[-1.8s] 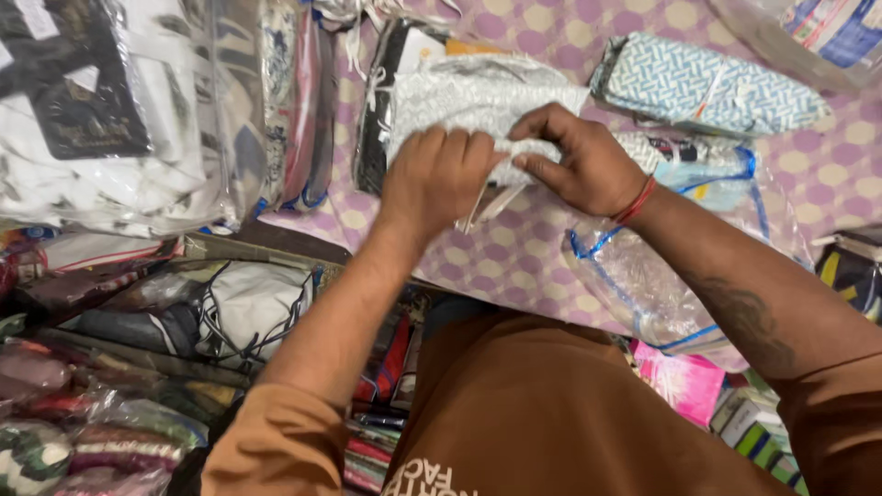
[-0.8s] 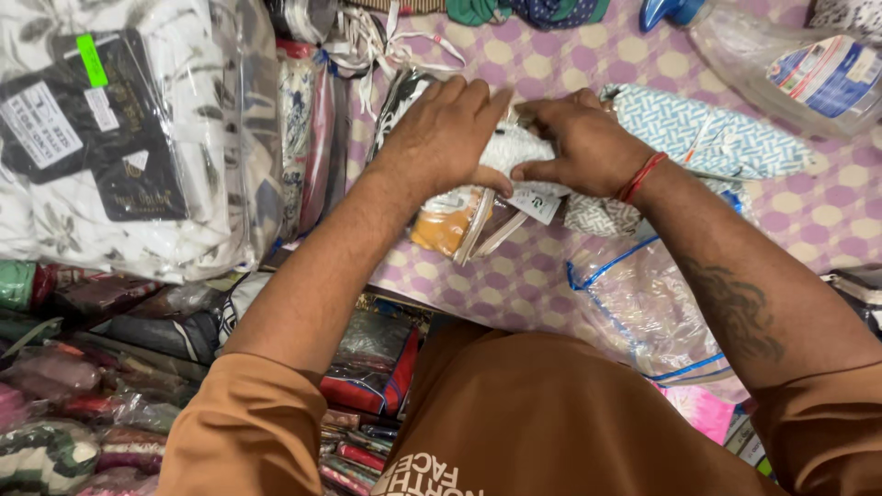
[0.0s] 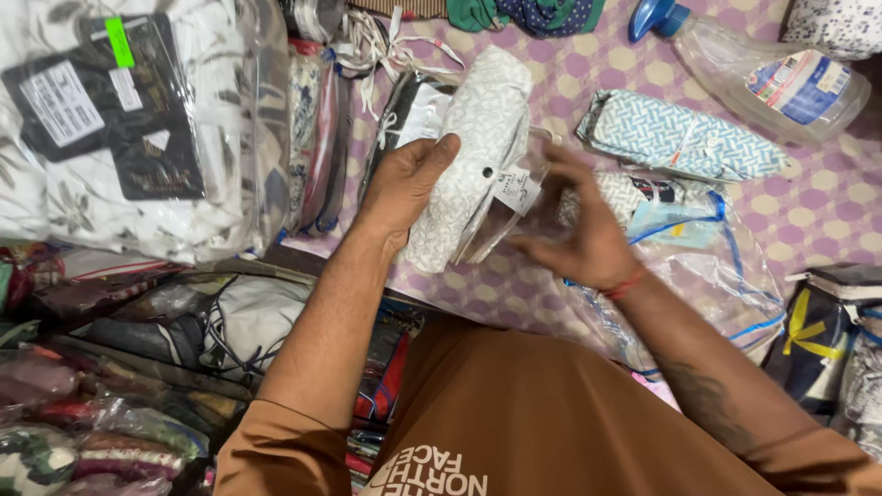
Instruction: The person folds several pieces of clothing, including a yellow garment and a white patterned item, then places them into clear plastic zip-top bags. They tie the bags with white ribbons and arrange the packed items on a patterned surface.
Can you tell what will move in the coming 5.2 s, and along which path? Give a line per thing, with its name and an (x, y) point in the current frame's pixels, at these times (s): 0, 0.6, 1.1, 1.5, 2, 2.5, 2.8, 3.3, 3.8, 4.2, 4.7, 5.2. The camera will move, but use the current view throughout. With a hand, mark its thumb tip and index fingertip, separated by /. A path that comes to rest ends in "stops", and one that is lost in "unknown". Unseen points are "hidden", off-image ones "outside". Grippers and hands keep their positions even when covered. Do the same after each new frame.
white and grey patterned shirt: (471, 154) (493, 193) (444, 181) (417, 208) (423, 206) (424, 209) (413, 202) (444, 164) (482, 169) (480, 190) (531, 253) (527, 205)
black ribbon: hidden hidden hidden hidden hidden hidden (381, 35) (508, 166) (654, 201) (508, 240) (510, 244) (524, 179)
white ribbon: hidden hidden hidden (397, 44) outside outside stops
left hand: (455, 138)/(466, 156) (486, 201)/(486, 169) (453, 188)/(448, 165) (417, 208)/(425, 193) (429, 211)/(430, 190) (430, 216)/(430, 192) (401, 202)/(433, 186) (409, 160)/(483, 138) (466, 179)/(485, 161) (498, 233)/(475, 176) (497, 307)/(501, 243) (475, 235)/(503, 176)
right hand: (518, 234)/(549, 160) (517, 220)/(512, 208) (485, 196)/(462, 165) (426, 46)/(432, 38) outside (376, 36)/(379, 38) (434, 28)/(432, 29) (562, 154)/(554, 159) (639, 233)/(718, 192) (531, 272)/(526, 248) (525, 218)/(520, 203) (545, 154)/(541, 155)

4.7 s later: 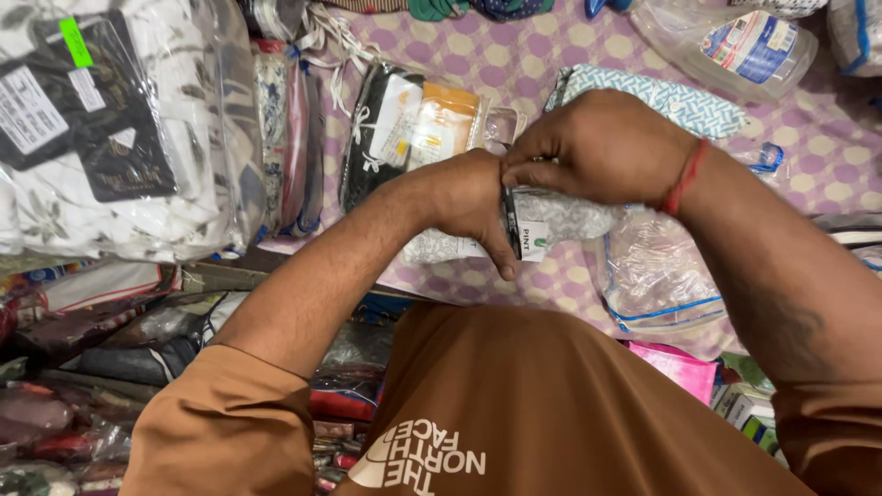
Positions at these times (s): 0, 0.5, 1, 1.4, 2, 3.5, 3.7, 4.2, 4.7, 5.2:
white and grey patterned shirt: (531, 223) (522, 177) (446, 162) (429, 182) (435, 190) (454, 174) (464, 176) (475, 178) (470, 181) (459, 166)
black ribbon: (510, 214) (518, 152) (457, 174) (443, 205) (437, 189) (473, 201) (490, 200) (500, 196) (497, 203) (494, 176)
left hand: (501, 277)/(499, 217) (473, 211)/(496, 150) (468, 207)/(476, 163) (429, 215)/(430, 200) (446, 218)/(445, 216) (478, 195)/(461, 201) (481, 196)/(462, 204) (486, 196)/(470, 204) (481, 205)/(470, 207) (477, 201)/(484, 183)
right hand: (524, 183)/(517, 170) (537, 124)/(533, 127) (487, 169)/(490, 158) (462, 197)/(461, 185) (416, 167)/(430, 157) (487, 213)/(496, 210) (492, 243)/(513, 201) (550, 209)/(543, 216) (553, 207)/(544, 202) (502, 148)/(506, 152)

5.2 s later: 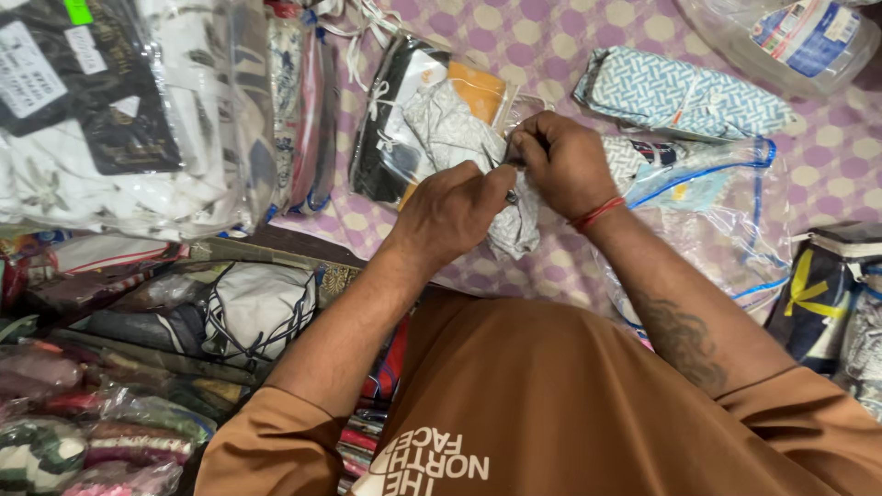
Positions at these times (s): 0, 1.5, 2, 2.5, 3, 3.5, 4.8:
white and grey patterned shirt: (475, 156) (459, 155) (463, 153) (471, 152) (480, 162) (474, 158) (672, 216)
black ribbon: (511, 168) (490, 178) (493, 203) (490, 177) (496, 169) (496, 189) (668, 222)
clear zip bag with blue trim: (703, 234) (703, 234) (703, 234) (703, 234) (703, 234) (703, 234) (480, 146)
left hand: (493, 193)/(501, 175) (479, 210)/(491, 201) (476, 181)/(465, 166) (484, 183)/(475, 139) (466, 198)/(473, 143) (451, 179)/(430, 150) (513, 225)/(481, 136)
right hand: (522, 138)/(525, 143) (510, 197)/(495, 180) (487, 181)/(484, 156) (490, 188)/(495, 174) (514, 199)/(493, 182) (460, 231)/(495, 129) (712, 204)/(627, 164)

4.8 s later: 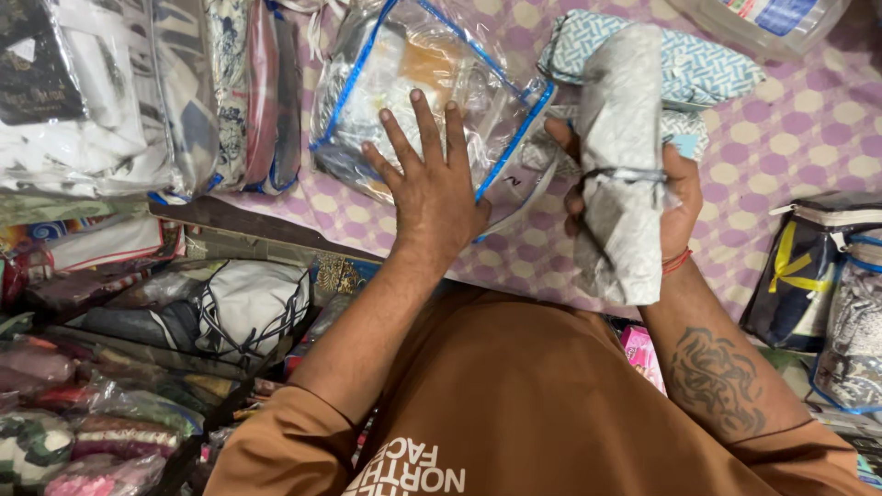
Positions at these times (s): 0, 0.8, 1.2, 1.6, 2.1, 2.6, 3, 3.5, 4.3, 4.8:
white and grey patterned shirt: (622, 165) (474, 136) (434, 97) (413, 123) (362, 125) (377, 126) (377, 126) (377, 126) (385, 88) (373, 71)
black ribbon: (623, 175) (466, 140) (433, 93) (405, 125) (388, 134) (369, 143) (369, 143) (369, 143) (385, 93) (377, 70)
clear zip bag with blue trim: (425, 110) (421, 90) (429, 122) (426, 145) (428, 151) (431, 146) (434, 131) (439, 143) (413, 120) (397, 113)
grey herringbone rolled garment: (675, 138) (675, 138) (675, 138) (675, 138) (675, 138) (612, 170) (604, 189) (585, 263) (477, 142) (425, 148)
left hand: (488, 202)/(445, 112) (421, 191)/(381, 117) (457, 241)/(451, 179) (462, 247)/(438, 179) (460, 139)/(433, 59) (512, 219)/(453, 137) (499, 199)/(473, 160) (479, 212)/(474, 209) (458, 239)/(410, 188) (406, 217)/(330, 181)
right hand: (675, 157)/(587, 124) (487, 132)/(476, 126) (458, 84)/(463, 92) (402, 156)/(412, 153) (395, 199)/(383, 162) (581, 209)/(615, 137) (606, 221)/(615, 161) (563, 251)/(550, 191) (477, 170)/(486, 128) (433, 175)/(430, 173)

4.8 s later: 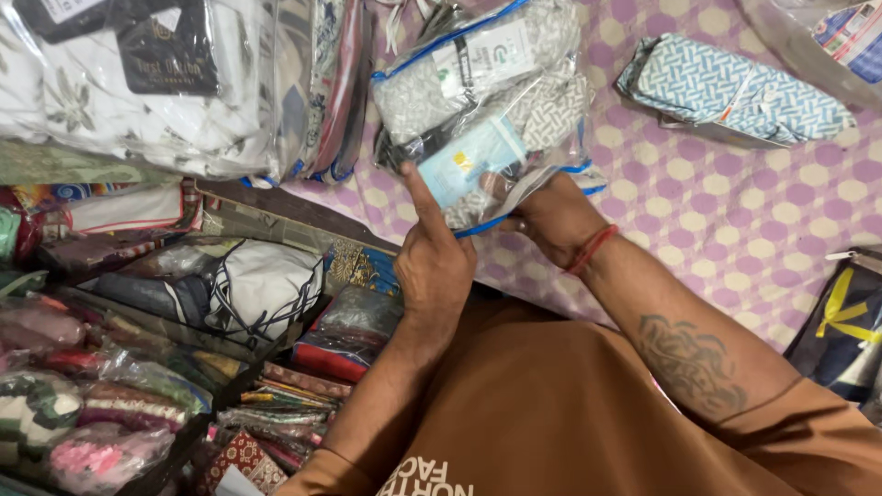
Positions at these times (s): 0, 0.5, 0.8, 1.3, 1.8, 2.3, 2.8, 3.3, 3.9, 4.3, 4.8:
white and grey patterned shirt: (469, 66) (406, 46) (412, 53) (440, 76) (440, 76) (440, 76) (440, 76) (431, 75) (408, 74) (414, 77) (406, 84)
black ribbon: (463, 66) (446, 73) (436, 77) (420, 84) (420, 84) (420, 84) (420, 84) (424, 81) (413, 65) (416, 68) (427, 133)
clear zip bag with blue trim: (482, 113) (461, 110) (480, 103) (502, 100) (499, 110) (490, 117) (482, 100) (478, 110) (466, 105) (467, 110) (474, 111)
grey herringbone rolled garment: (489, 152) (458, 107) (483, 102) (483, 111) (483, 111) (483, 111) (483, 111) (475, 112) (462, 108) (467, 114) (457, 108)
blue herringbone rolled garment: (737, 95) (737, 95) (737, 95) (723, 94) (698, 155) (665, 207) (588, 232) (560, 162) (571, 154) (542, 153) (523, 118)
left hand: (459, 219)/(399, 171) (462, 120)/(434, 52) (531, 120)/(517, 39) (549, 109)/(533, 49) (692, 137)/(671, 82) (619, 182)/(606, 132) (526, 165)/(525, 121) (502, 214)/(431, 169) (494, 196)/(398, 174) (485, 222)/(407, 190) (523, 231)/(471, 183)
right hand: (495, 180)/(486, 177) (453, 179)/(494, 126) (476, 179)/(483, 122) (701, 147)/(749, 46) (678, 185)/(754, 108) (720, 194)/(640, 180) (563, 216)/(562, 156) (533, 191)/(580, 100) (574, 133)/(550, 129) (540, 160)/(540, 116) (513, 125)/(542, 96)

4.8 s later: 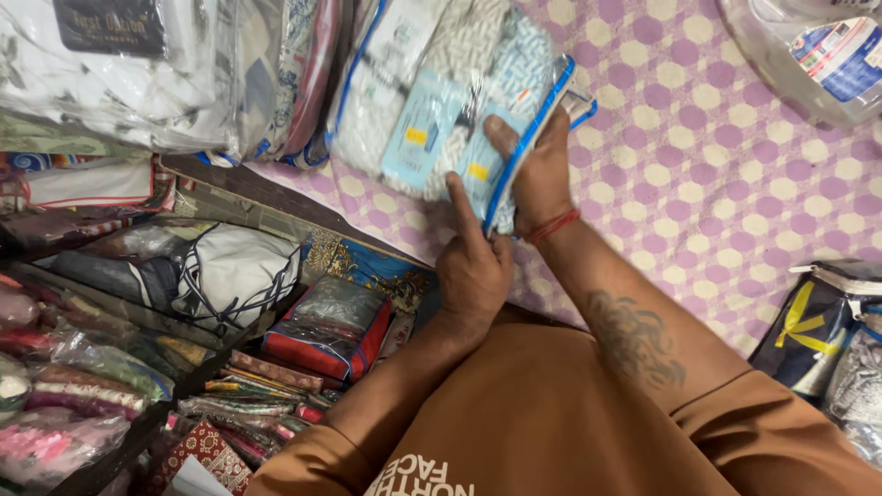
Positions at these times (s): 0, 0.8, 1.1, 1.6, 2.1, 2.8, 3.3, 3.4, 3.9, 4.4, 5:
white and grey patterned shirt: (383, 76) (426, 228) (439, 229) (553, 270) (556, 280) (543, 279) (556, 277) (549, 272) (529, 270) (540, 269) (555, 279)
black ribbon: (404, 127) (417, 218) (449, 235) (567, 273) (558, 285) (547, 281) (566, 281) (564, 276) (564, 276) (561, 270) (563, 280)
clear zip bag with blue trim: (455, 107) (452, 145) (472, 162) (558, 213) (553, 219) (540, 219) (548, 227) (547, 225) (551, 212) (547, 212) (558, 224)
grey herringbone rolled garment: (438, 103) (442, 177) (470, 187) (557, 233) (552, 252) (532, 255) (544, 255) (540, 248) (507, 233) (526, 234) (537, 241)
blue herringbone rolled garment: (503, 117) (466, 104) (497, 116) (609, 166) (602, 187) (553, 200) (560, 199) (555, 193) (637, 175) (548, 179) (547, 193)
left hand: (500, 232)/(448, 181) (431, 164)/(363, 147) (481, 119)/(434, 82) (572, 184)/(592, 120) (598, 174)/(605, 125) (612, 162)/(619, 163) (616, 155)/(650, 150) (610, 163)/(642, 168) (623, 111)/(646, 79) (522, 158)/(496, 135) (510, 168)/(498, 159)
right hand: (493, 124)/(524, 95) (523, 119)/(519, 84) (523, 166)/(529, 103) (617, 109)/(642, 62) (637, 135)/(615, 131) (647, 159)/(645, 159) (617, 168)/(622, 179) (624, 170)/(626, 183) (513, 186)/(522, 168) (532, 179)/(540, 144) (535, 187)/(544, 166)

